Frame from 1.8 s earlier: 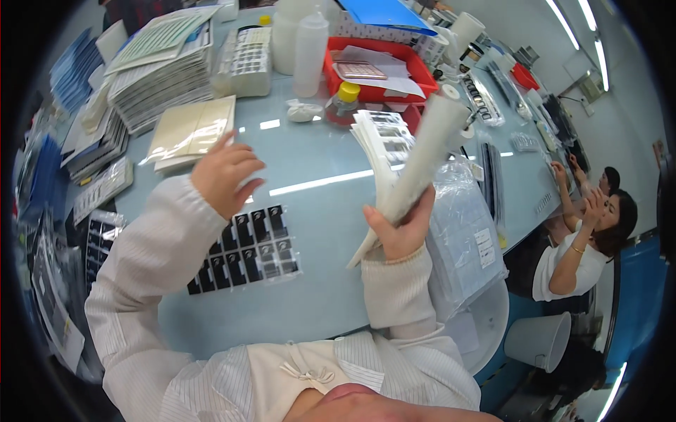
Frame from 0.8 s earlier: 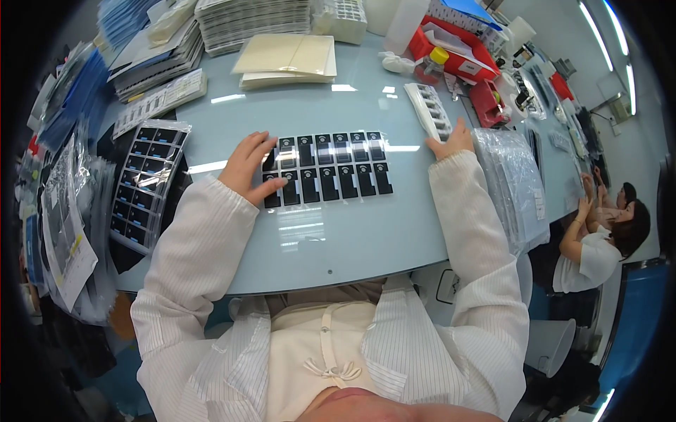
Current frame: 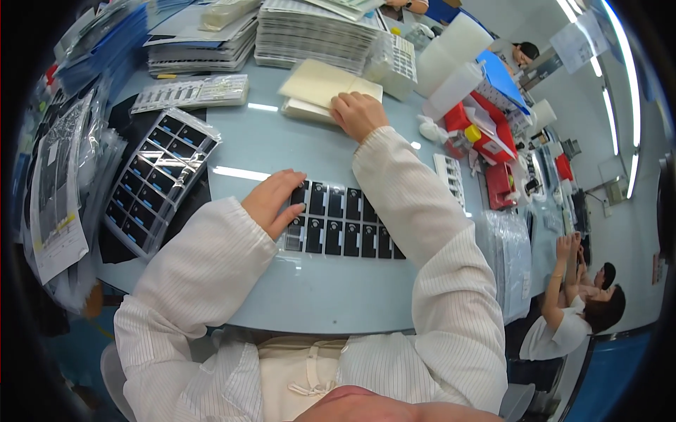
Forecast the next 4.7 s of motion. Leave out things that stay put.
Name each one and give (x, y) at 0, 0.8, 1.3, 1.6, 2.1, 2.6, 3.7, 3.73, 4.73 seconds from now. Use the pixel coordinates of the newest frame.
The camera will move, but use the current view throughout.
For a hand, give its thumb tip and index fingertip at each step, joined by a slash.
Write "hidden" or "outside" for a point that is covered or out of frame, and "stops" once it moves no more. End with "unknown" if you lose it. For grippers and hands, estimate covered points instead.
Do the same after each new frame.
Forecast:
sheet of black phone panels: (343, 220) (344, 222) (342, 220) (343, 219) (343, 218) (339, 249) (338, 258) stops
left hand: (297, 208)/(300, 175) (300, 216)/(301, 181) (298, 212)/(300, 178) (297, 220)/(302, 178) (295, 217)/(310, 166) (299, 225)/(296, 181) (279, 208)/(291, 177) (279, 208)/(291, 177) (273, 208)/(291, 188)
right hand: (333, 109)/(339, 106) (354, 126)/(376, 98) (355, 130)/(379, 100) (368, 157)/(389, 123) (385, 219)/(395, 190) (320, 213)/(317, 199) (307, 217)/(301, 210) stops

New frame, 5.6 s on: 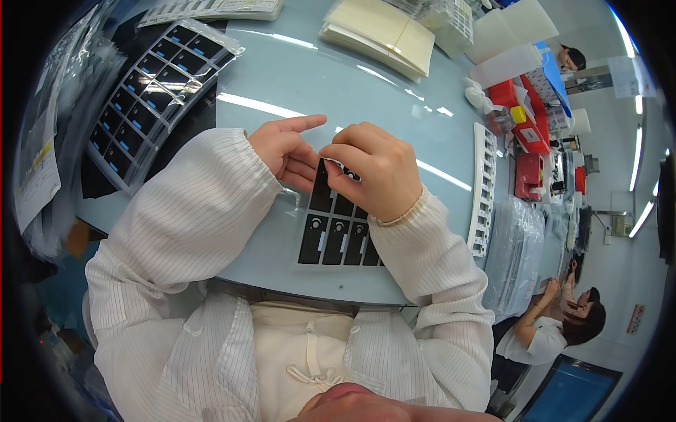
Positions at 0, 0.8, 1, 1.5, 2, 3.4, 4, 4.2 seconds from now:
sheet of black phone panels: (360, 220) (354, 216) (353, 218) (346, 201) (341, 194) (348, 188) stops
clear protective film: hidden hidden hidden (327, 186) (324, 185) (325, 192) (334, 200) (335, 200)
left hand: (299, 146)/(316, 121) (323, 144)/(326, 121) (320, 148)/(332, 122) (311, 124)/(327, 100) (298, 121)/(309, 89) (275, 173)/(296, 116) (272, 165)/(298, 122) (273, 165)/(300, 121)
right hand: (337, 162)/(330, 154) (331, 174)/(331, 170) (328, 181)/(332, 177) (336, 175)/(334, 169) (321, 152)/(315, 144) (341, 212)/(338, 204) (359, 232)/(355, 228) (360, 236)/(357, 232)

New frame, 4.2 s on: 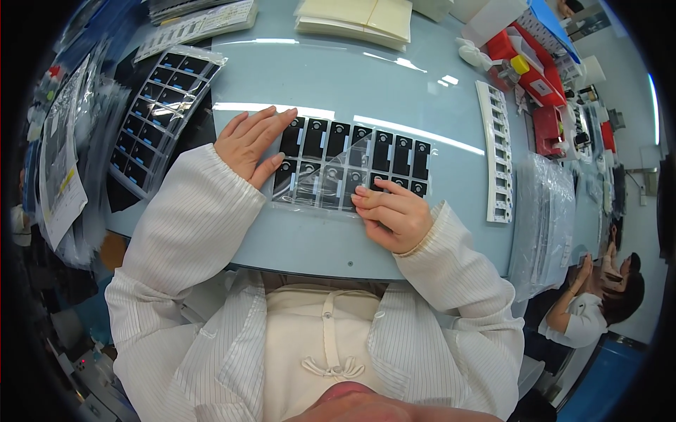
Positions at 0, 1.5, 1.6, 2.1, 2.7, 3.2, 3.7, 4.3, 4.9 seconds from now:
sheet of black phone panels: (349, 167) (350, 170) (351, 170) (352, 170) (346, 169) (340, 169) (341, 168) (343, 165) (360, 156)
clear protective film: (337, 178) (377, 191) (379, 192) (385, 198) (386, 200) (393, 221) (419, 249) (456, 314) (518, 351)
left hand: (273, 155)/(289, 111) (296, 160)/(304, 109) (297, 160)/(304, 107) (305, 153)/(311, 89) (355, 183)/(390, 133) (348, 184)/(384, 129) (350, 182)/(382, 128) (345, 174)/(386, 123) (365, 151)/(390, 101)
right hand: (368, 212)/(362, 207) (429, 234)/(431, 234) (432, 235)/(434, 235) (437, 233)/(436, 231) (432, 236)/(432, 235) (436, 272)/(436, 270) (461, 294)/(460, 295) (500, 329)/(501, 329) (538, 346)/(539, 340)

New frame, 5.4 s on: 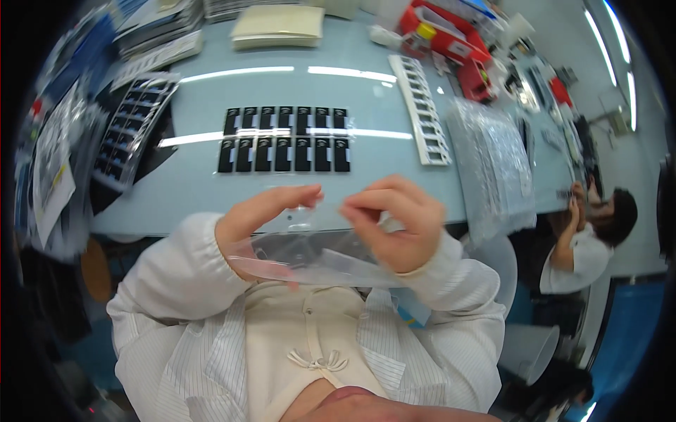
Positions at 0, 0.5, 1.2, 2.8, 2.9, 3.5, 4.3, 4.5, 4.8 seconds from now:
clear protective film: (312, 258) (141, 340) hidden hidden hidden hidden hidden hidden hidden
white frame strip with blue tabs: hidden hidden hidden (411, 93) (410, 90) (252, 123) (233, 169) (233, 182) (232, 188)
left hand: (298, 287)/(316, 189) (130, 338)/(117, 308) (134, 303)/(126, 302) unknown
right hand: (349, 212)/(352, 203) (309, 172)/(294, 137) (410, 145)/(440, 130) (428, 142)/(449, 130) (427, 140)/(443, 127) (262, 138)/(247, 100) (290, 145)/(290, 142) (304, 152)/(301, 149) (292, 170)/(287, 166)

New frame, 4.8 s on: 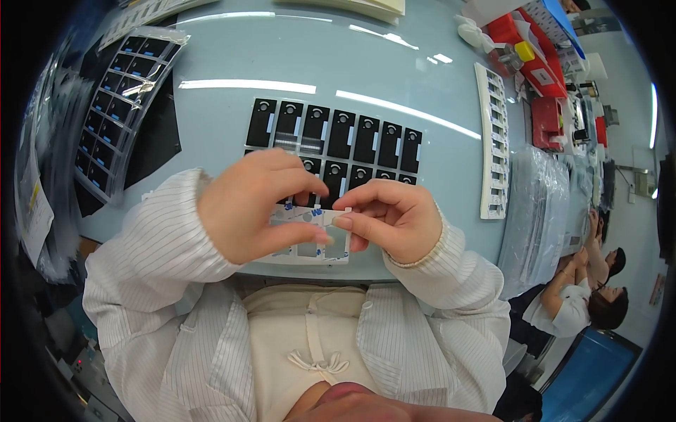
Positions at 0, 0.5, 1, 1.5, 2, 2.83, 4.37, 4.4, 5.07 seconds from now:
white frame strip with blue tabs: (264, 234) (293, 232) (292, 230) (287, 228) (288, 237) (281, 246) (283, 236) stops
left hand: (309, 233)/(312, 186) (331, 244)/(323, 234) (335, 251)/(328, 239) (328, 257)/(334, 243) (325, 256)/(317, 250) (319, 264)/(305, 262) (324, 258)/(326, 250) (323, 257)/(326, 249) (318, 260)/(306, 256)
right hand: (346, 221)/(339, 210) (367, 236)/(358, 232) (368, 247)/(359, 244) (362, 264)/(350, 258) (359, 254)/(359, 242) (359, 259)/(356, 250) (365, 268)/(354, 263) (365, 267)/(353, 262) (357, 263)/(350, 255)

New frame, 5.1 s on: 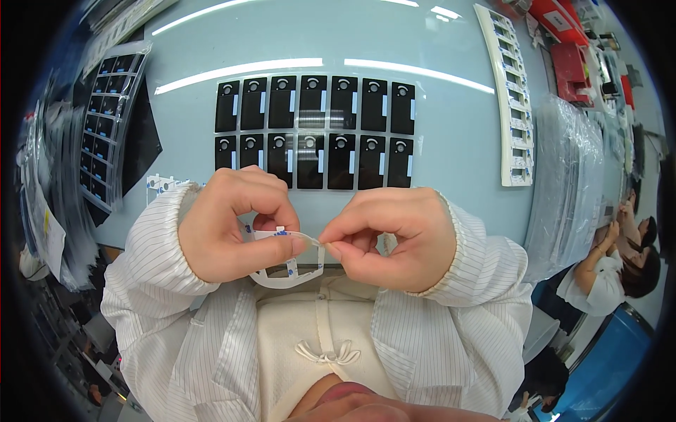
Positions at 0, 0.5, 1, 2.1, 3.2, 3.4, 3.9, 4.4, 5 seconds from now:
white frame strip with blue tabs: (248, 228) (251, 234) (246, 236) (243, 234) (238, 213) (215, 209) (217, 216) (222, 216) (222, 212)
left hand: (294, 249)/(282, 245) (296, 252)/(284, 249) (292, 256)/(278, 252) (288, 253)/(278, 249) (282, 260)/(279, 235) (279, 265)/(284, 257) (270, 293)/(275, 280) stops
right hand: (341, 250)/(330, 241) (341, 248)/(339, 239) (341, 248)/(330, 236) (339, 255)/(328, 247) (331, 236)/(323, 233) (316, 261)/(308, 259) (312, 282)/(299, 278) (309, 285)/(298, 279) (311, 280)/(301, 272)

